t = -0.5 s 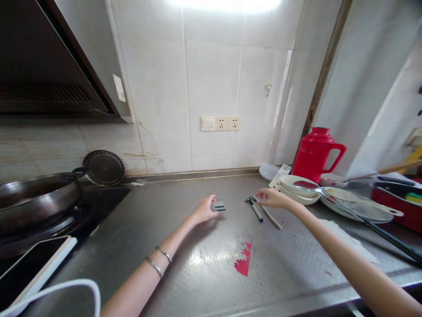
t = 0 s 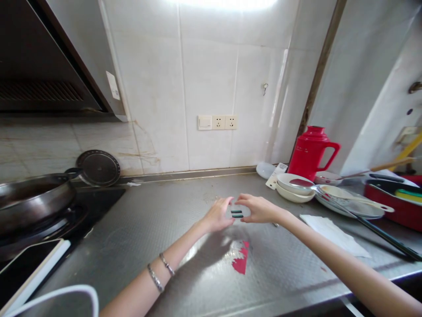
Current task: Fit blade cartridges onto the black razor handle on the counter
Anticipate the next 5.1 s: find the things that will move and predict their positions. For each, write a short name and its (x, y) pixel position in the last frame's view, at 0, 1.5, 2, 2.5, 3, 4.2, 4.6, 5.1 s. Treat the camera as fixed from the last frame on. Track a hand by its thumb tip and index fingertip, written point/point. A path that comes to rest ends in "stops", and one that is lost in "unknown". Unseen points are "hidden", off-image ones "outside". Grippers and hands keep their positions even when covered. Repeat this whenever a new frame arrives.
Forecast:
clear case of blue blade cartridges: (237, 211) (268, 206) stops
left hand: (235, 221)/(235, 199) (170, 209)/(173, 204) (170, 211)/(173, 207) (170, 211)/(172, 208) (170, 212)/(172, 209) (170, 211)/(172, 208) (170, 211)/(172, 208) (169, 211)/(170, 203)
right hand: (244, 221)/(234, 207) (273, 205)/(261, 197) (276, 210)/(261, 199) (262, 202)/(254, 193) (224, 210)/(223, 202) (230, 207)/(228, 199) (249, 205)/(250, 201) (255, 212)/(258, 213)

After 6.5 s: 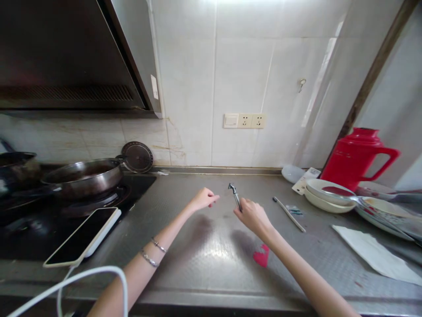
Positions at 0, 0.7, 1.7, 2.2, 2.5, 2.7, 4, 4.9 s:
black and silver razor handle: (237, 198) (220, 202) (208, 202) (209, 200) stops
white toothbrush: (289, 214) (289, 214) (289, 214) (288, 213) (289, 214) (280, 212) (221, 203) (221, 205)
dark blade cartridge: (231, 186) (214, 188) (208, 192) stops
left hand: (218, 196)/(215, 203) (221, 196)/(216, 204) (212, 201)/(207, 200) (213, 204)/(204, 207) (206, 196)/(195, 204) (200, 192)/(191, 200) (207, 198)/(205, 205) (204, 190)/(204, 193)
right hand: (238, 207)/(241, 209) (222, 211)/(225, 210) (291, 211)/(294, 217) (292, 217)/(298, 223) (292, 219)/(298, 225) unknown

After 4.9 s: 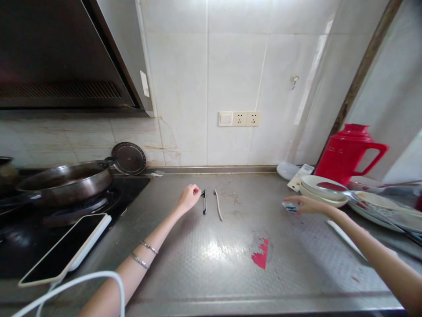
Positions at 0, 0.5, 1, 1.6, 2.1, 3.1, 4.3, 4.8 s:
clear case of blue blade cartridges: (290, 207) (290, 207) (289, 206) (241, 201) (232, 204) (227, 200) stops
left hand: (200, 191)/(200, 194) (201, 188)/(202, 191) (201, 183)/(204, 190) (238, 215)/(233, 195) (233, 216)/(231, 202) (230, 207)/(225, 201) (192, 200)/(192, 197) (190, 200)/(191, 197)
right hand: (301, 211)/(284, 201) (299, 212)/(284, 199) (293, 210)/(283, 196) (247, 209)/(235, 184) (239, 214)/(227, 186) (251, 209)/(245, 190) (252, 199)/(255, 190) (254, 199)/(254, 189)

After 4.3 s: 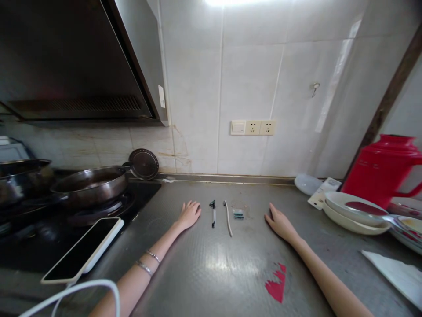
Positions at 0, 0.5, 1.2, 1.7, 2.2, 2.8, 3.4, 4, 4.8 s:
black and silver razor handle: (214, 215) (214, 215) (214, 215) (214, 215) (217, 208) (217, 206) (215, 193) (224, 194) (231, 199)
dark blade cartridge: (212, 203) (212, 203) (212, 203) (212, 203) (212, 202) (213, 201) (216, 186) (226, 184) (232, 187)
left hand: (200, 209)/(201, 206) (199, 209)/(200, 206) (199, 210)/(200, 206) (215, 214)/(210, 217) (215, 213)/(211, 215) (215, 212)/(211, 215) (212, 200)/(212, 206) (222, 199)/(224, 204) (219, 205)/(220, 205)
right hand: (266, 214)/(269, 204) (267, 214)/(268, 203) (267, 215)/(265, 212) (267, 215)/(265, 212) (267, 215)/(265, 212) (267, 215)/(265, 212) (268, 215)/(265, 211) (232, 188)/(226, 189) (230, 193)/(226, 197)

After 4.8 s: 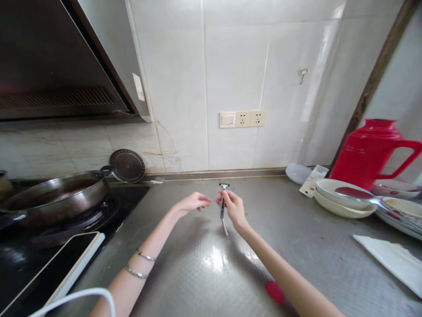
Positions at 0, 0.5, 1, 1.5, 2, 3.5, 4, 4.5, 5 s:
black and silver razor handle: (223, 203) (221, 215) (223, 214) (223, 215) (228, 209) (223, 198) (213, 188) (215, 189) (213, 186)
white toothbrush: (224, 226) (224, 226) (224, 226) (224, 226) (224, 226) (224, 226) (224, 226) (219, 208) (229, 187)
dark blade cartridge: (224, 185) (216, 197) (218, 196) (219, 197) (202, 193) (203, 198) hidden hidden hidden
left hand: (212, 205)/(214, 205) (213, 189)/(224, 191) (216, 192)/(227, 193) (216, 192)/(226, 192) (196, 183)/(206, 185) (227, 203)/(227, 198) (217, 192)/(217, 191) (219, 193)/(219, 192) (216, 189)/(216, 188)
right hand: (223, 191)/(219, 195) (219, 198)/(217, 212) (219, 198)/(218, 211) (220, 199)/(219, 214) (227, 194)/(223, 202) (223, 196)/(223, 191) (226, 204)/(225, 198) (223, 214)/(224, 214) (237, 193)/(237, 194)

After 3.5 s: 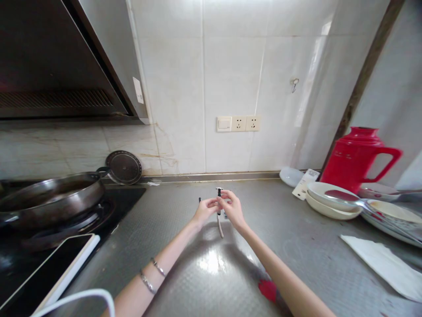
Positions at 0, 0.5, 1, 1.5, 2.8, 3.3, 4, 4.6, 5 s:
black and silver razor handle: (219, 201) (210, 191) (212, 192) (210, 188) (212, 188) (215, 193) stops
white toothbrush: (220, 224) (220, 224) (215, 209) (225, 190) (230, 161) (227, 165) (227, 165) (226, 168) (219, 167)
left hand: (223, 205)/(223, 201) (213, 195)/(213, 193) (215, 195)/(215, 195) (213, 191)/(213, 191) (212, 193)/(216, 192) (216, 197)/(220, 198) (215, 197)/(218, 195) stops
right hand: (219, 199)/(219, 193) (222, 207)/(222, 200) (219, 216)/(220, 216) (233, 196)/(233, 197) (247, 181)/(239, 178) (241, 184)/(232, 181) (239, 177)/(229, 175) (237, 175)/(228, 175) (235, 175)/(224, 175)

